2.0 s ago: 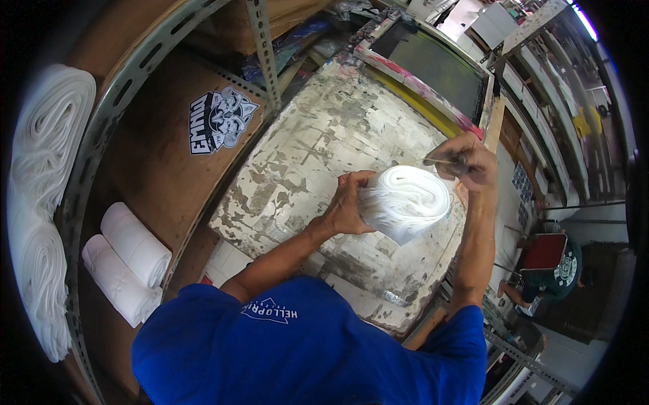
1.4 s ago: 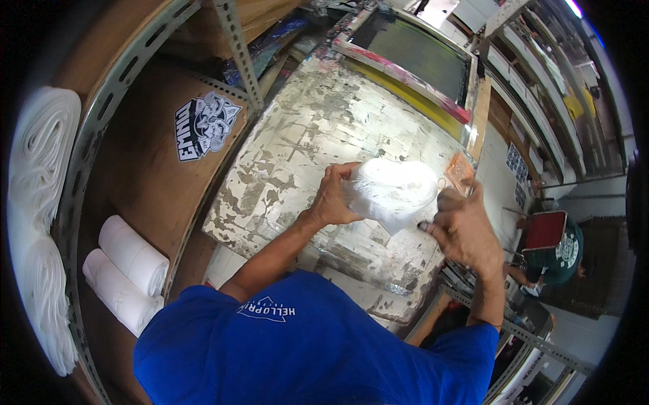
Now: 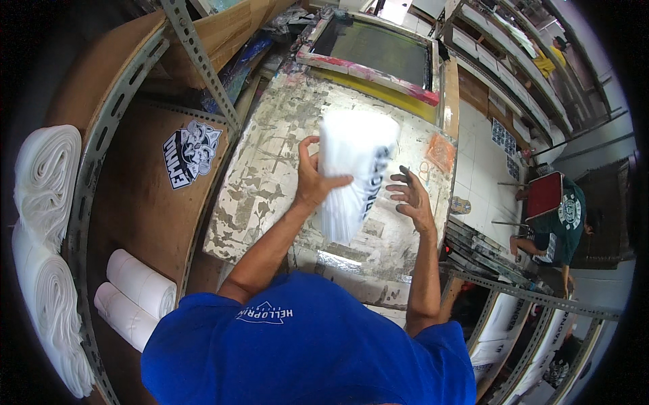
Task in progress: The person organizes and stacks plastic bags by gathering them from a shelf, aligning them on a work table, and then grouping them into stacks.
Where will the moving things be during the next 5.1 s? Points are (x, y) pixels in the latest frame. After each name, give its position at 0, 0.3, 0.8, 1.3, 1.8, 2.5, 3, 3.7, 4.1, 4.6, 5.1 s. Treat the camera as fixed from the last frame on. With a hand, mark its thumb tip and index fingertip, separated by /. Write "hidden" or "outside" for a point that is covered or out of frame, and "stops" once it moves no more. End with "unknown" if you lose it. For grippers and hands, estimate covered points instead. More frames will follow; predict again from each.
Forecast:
roll of white plastic bags: (355, 172) (357, 190) (341, 173) (342, 160) (344, 154) (350, 160) (345, 168) (349, 164) (350, 164) (347, 168) (346, 170)
thin rubber band: hidden hidden hidden hidden hidden (398, 130) (311, 143) (338, 117) (350, 178) (346, 168) (342, 164)
left hand: (348, 177)/(322, 142) (323, 165)/(346, 168) (309, 178)/(313, 171) (356, 213)/(310, 145) (352, 188)/(312, 146) (353, 194)/(320, 149) (355, 199)/(300, 140) (352, 197)/(309, 155) (355, 194)/(316, 161) (353, 199)/(316, 163) (352, 201)/(316, 162)
right hand: (397, 209)/(404, 168) (369, 235)/(401, 174) (334, 223)/(388, 166) (319, 195)/(381, 166) (400, 179)/(420, 165) (396, 137)/(396, 132) (313, 142)/(313, 137) (336, 96)/(342, 112) (369, 228)/(376, 225) (368, 154)/(373, 149) (351, 139)/(364, 138)

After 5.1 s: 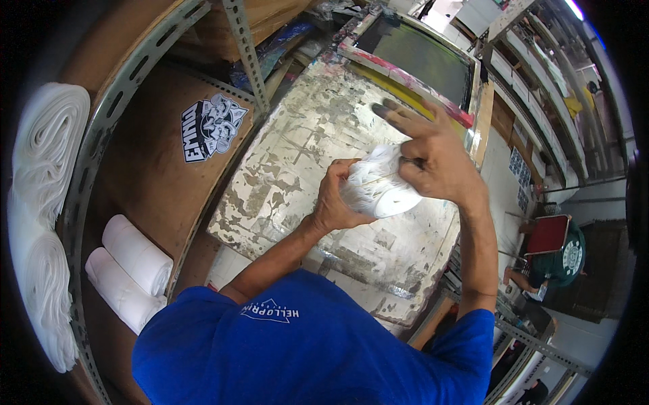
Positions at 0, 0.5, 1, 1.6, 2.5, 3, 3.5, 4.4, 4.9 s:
roll of white plastic bags: (381, 182) (390, 181) (383, 177) (391, 179) (386, 176) (331, 220) (164, 298) (157, 215) (161, 207)
thin rubber band: (385, 180) (400, 191) hidden hidden hidden hidden hidden hidden hidden
left hand: (378, 214)/(353, 168) (384, 211)/(355, 162) (384, 203)/(349, 155) (386, 210)/(357, 163) (378, 212)/(349, 160) (303, 241)/(293, 192) (152, 311)/(148, 286) (139, 210)/(144, 206) (190, 205)/(152, 191)
right hand: (402, 157)/(414, 159) (435, 224)/(431, 205) (381, 271)/(369, 230) (416, 221)/(408, 206) (386, 253)/(406, 238) (390, 264)/(402, 255) (381, 283)/(394, 274) (372, 306)/(382, 300) (359, 337)/(373, 333)

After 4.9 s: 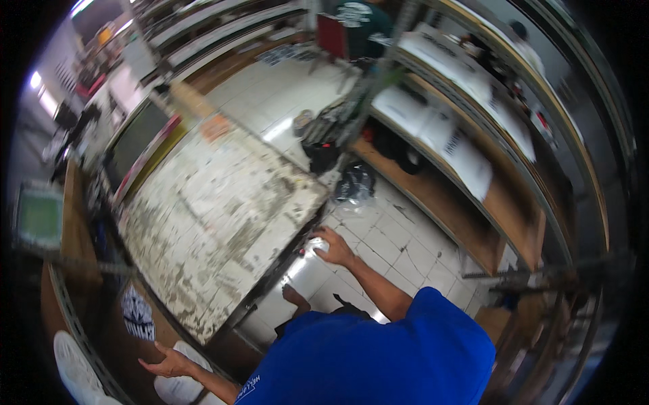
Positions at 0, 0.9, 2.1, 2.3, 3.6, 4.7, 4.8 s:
stack of white TRNOVR-printed plastic bags: (510, 124) (510, 124) (500, 116) (502, 123) (379, 229) (235, 242) (233, 242)
left hand: (152, 341)/(139, 358) (360, 214)/(341, 194) (302, 164)/(277, 162) (301, 166)/(277, 163) (341, 266)/(333, 247) (202, 267)/(197, 272) (198, 263)/(194, 268)
right hand: (316, 249)/(314, 235) (459, 263)/(459, 265) (477, 72)/(491, 61) (491, 78)/(496, 76) (456, 195)/(432, 162) (236, 212)/(242, 195) (230, 210)/(232, 195)

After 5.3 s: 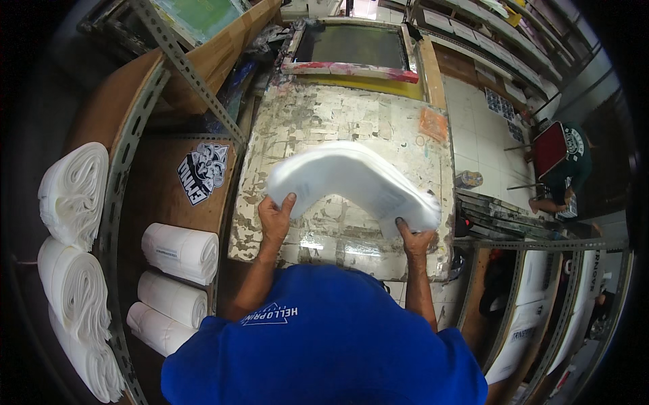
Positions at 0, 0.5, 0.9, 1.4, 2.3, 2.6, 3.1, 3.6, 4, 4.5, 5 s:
stack of white TRNOVR-printed plastic bags: (347, 172) (348, 169) (345, 167) (342, 166) (356, 139) (355, 142) (356, 138) (357, 130) stops
left hand: (293, 193)/(291, 186) (290, 179)/(284, 173) (289, 177)/(282, 171) (290, 175)/(283, 170) (317, 125)/(307, 120) (317, 151)/(314, 129) (319, 152)/(315, 132) (319, 150)/(316, 129) (337, 137)/(334, 122) (457, 254)/(462, 235) (468, 275)/(471, 246)
right hand: (399, 217)/(419, 201) (391, 201)/(408, 183) (385, 196)/(404, 180) (383, 192)/(396, 180) (392, 126)/(402, 129) (392, 128)/(402, 131) (333, 148)/(346, 121) (379, 180)/(387, 165) (476, 264)/(485, 256) (555, 320)/(565, 315) (583, 318)/(587, 316)

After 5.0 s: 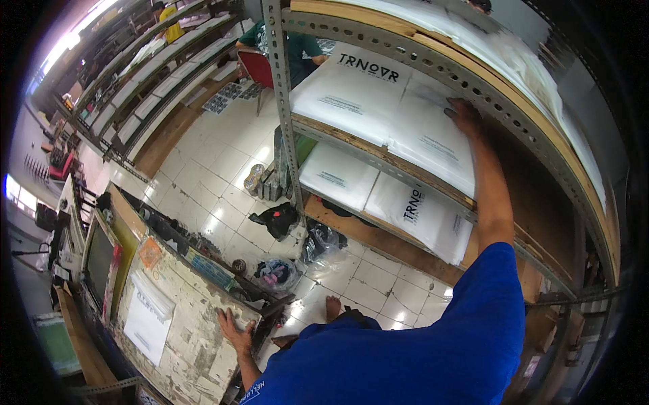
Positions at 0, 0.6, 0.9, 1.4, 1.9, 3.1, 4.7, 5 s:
stack of white TRNOVR-printed plastic bags: (434, 130) (436, 138) (439, 139) (438, 137) (439, 154) (178, 380) (170, 368) (172, 369)
left hand: (256, 322)/(228, 308) (257, 317)/(229, 304) (257, 315)/(229, 301) (259, 318)/(229, 305) (252, 325)/(225, 311) (170, 394)/(167, 379) (160, 397)/(161, 394) (161, 401)/(157, 397)
right hand: (447, 110)/(450, 99) (451, 91)/(449, 79) (449, 87)/(447, 75) (457, 86)/(454, 72) (480, 170)/(482, 149) (154, 395)/(151, 396) (182, 374)/(175, 360) (192, 373)/(185, 361)

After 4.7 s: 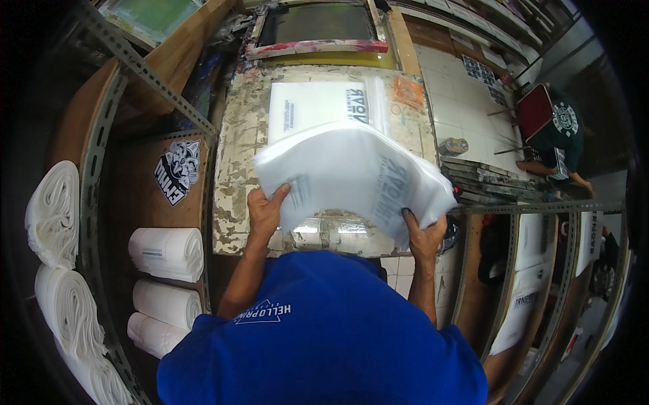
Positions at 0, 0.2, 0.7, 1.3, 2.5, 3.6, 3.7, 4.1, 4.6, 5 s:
stack of white TRNOVR-printed plastic bags: (350, 177) (345, 180) (341, 173) (323, 131) (327, 105) (309, 107) (307, 107) (308, 105) (319, 106) (320, 106)
left hand: (288, 185)/(289, 182) (285, 191)/(279, 179) (281, 188)/(274, 181) (268, 130)/(265, 130) (288, 102)/(274, 87) (323, 108)/(322, 99) (317, 106)/(320, 99) (313, 105)/(320, 101) (340, 104)/(334, 94) (342, 76)/(355, 92)
right hand: (404, 212)/(420, 195) (395, 220)/(409, 204) (389, 213)/(402, 199) (381, 134)/(385, 120) (370, 92)/(372, 90) (352, 92)/(358, 89) (356, 98)/(362, 91) (358, 112)/(362, 100) (373, 102)/(371, 96) (355, 106)/(378, 93)

